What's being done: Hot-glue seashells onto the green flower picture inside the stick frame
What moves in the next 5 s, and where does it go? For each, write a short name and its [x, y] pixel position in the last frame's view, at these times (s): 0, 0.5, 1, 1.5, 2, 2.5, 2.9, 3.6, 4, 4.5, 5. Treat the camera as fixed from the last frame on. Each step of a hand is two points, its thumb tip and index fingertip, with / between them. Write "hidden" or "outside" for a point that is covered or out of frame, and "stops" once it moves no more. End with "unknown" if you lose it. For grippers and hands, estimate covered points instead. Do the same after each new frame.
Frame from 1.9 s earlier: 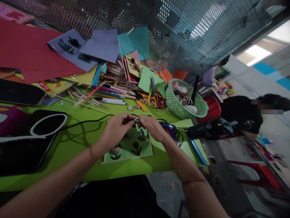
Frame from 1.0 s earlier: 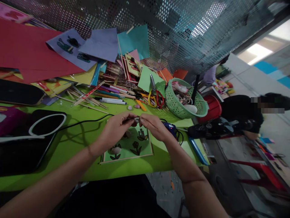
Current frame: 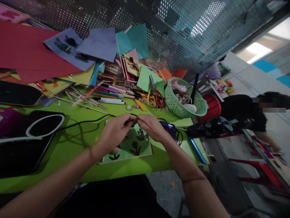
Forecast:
small white seashell: [135, 121] [136, 120] [136, 120] [134, 119] [133, 117] [131, 113] [131, 110] [129, 109] [128, 109] [129, 112] [129, 113]
blue hot glue gun: [169, 127] [169, 127] [169, 127] [169, 127] [169, 127] [169, 127] [169, 127] [171, 120] [168, 108] [157, 116] [155, 116]
left hand: [134, 122]/[137, 122] [135, 120]/[138, 119] [131, 122]/[136, 120] [136, 120]/[137, 119] [138, 118]/[134, 116] [134, 115]/[131, 112] [133, 114]/[130, 109] [132, 113]/[128, 107] [132, 112]/[128, 108] [135, 115]/[131, 111] [136, 116]/[132, 112]
right hand: [136, 120]/[143, 126] [137, 119]/[141, 126] [140, 122]/[143, 127] [145, 116]/[145, 123] [150, 120]/[145, 122] [184, 150]/[183, 152] [182, 146]/[182, 142] [174, 133]/[173, 125] [168, 117]/[160, 117] [154, 124]/[151, 124] [151, 124]/[150, 126]

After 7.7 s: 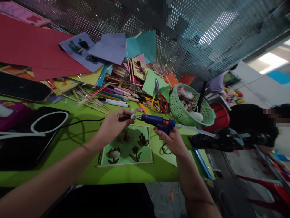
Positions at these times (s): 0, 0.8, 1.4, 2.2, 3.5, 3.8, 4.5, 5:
small white seashell: [133, 116] [135, 117] [136, 121] [147, 141] [146, 136] [146, 136] [145, 147] [137, 150]
blue hot glue gun: [159, 122] [176, 130] [171, 133] stops
left hand: [139, 120]/[135, 116] [139, 122]/[133, 116] [142, 125]/[135, 119] [144, 141]/[146, 135] [146, 136]/[143, 132] [151, 137]/[143, 132] [132, 124]/[130, 124] [133, 127]/[131, 126]
right hand: [155, 130]/[154, 131] [176, 134]/[177, 138] [176, 136]/[177, 142] [153, 142]/[151, 140] [150, 139]/[146, 136] [148, 137]/[145, 130] [145, 150]/[146, 144] [140, 151]/[139, 147]

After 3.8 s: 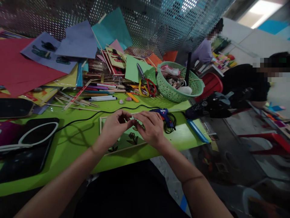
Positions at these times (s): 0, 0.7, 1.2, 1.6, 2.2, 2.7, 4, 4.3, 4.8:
small white seashell: [135, 121] [138, 131] [133, 135] [132, 135] stops
left hand: [138, 120]/[131, 118] [117, 113]/[116, 114] [119, 116]/[118, 115] [120, 117]/[119, 116] [120, 117]/[119, 116] [120, 116]/[118, 115] [107, 112]/[105, 112] [109, 117]/[106, 117] [107, 119]/[105, 118]
right hand: [137, 122]/[132, 116] [138, 133]/[138, 128] [135, 136]/[133, 133] [134, 137]/[132, 132] [134, 137]/[132, 132] [135, 138]/[134, 130] [152, 129]/[150, 127] [152, 136]/[150, 136] [150, 142]/[147, 142]

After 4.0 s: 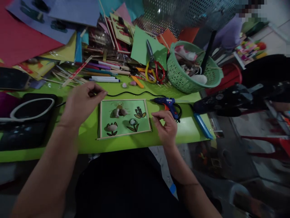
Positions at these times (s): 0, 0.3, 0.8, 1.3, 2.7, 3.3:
left hand: [106, 94]/[105, 94] [109, 101]/[106, 100] [107, 102]/[106, 101] [108, 98]/[108, 99] [126, 91]/[126, 91] [119, 86]/[117, 84]
right hand: [155, 117]/[152, 115] [154, 125]/[151, 125] [150, 131]/[148, 130] [151, 130]/[148, 131] [152, 133]/[150, 132] [167, 121]/[162, 120]

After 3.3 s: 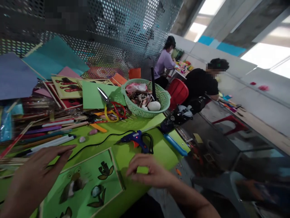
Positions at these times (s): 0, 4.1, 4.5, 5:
right hand: [130, 182]/[127, 179] [139, 98]/[137, 96] [138, 95]/[137, 92] [138, 97]/[136, 96]

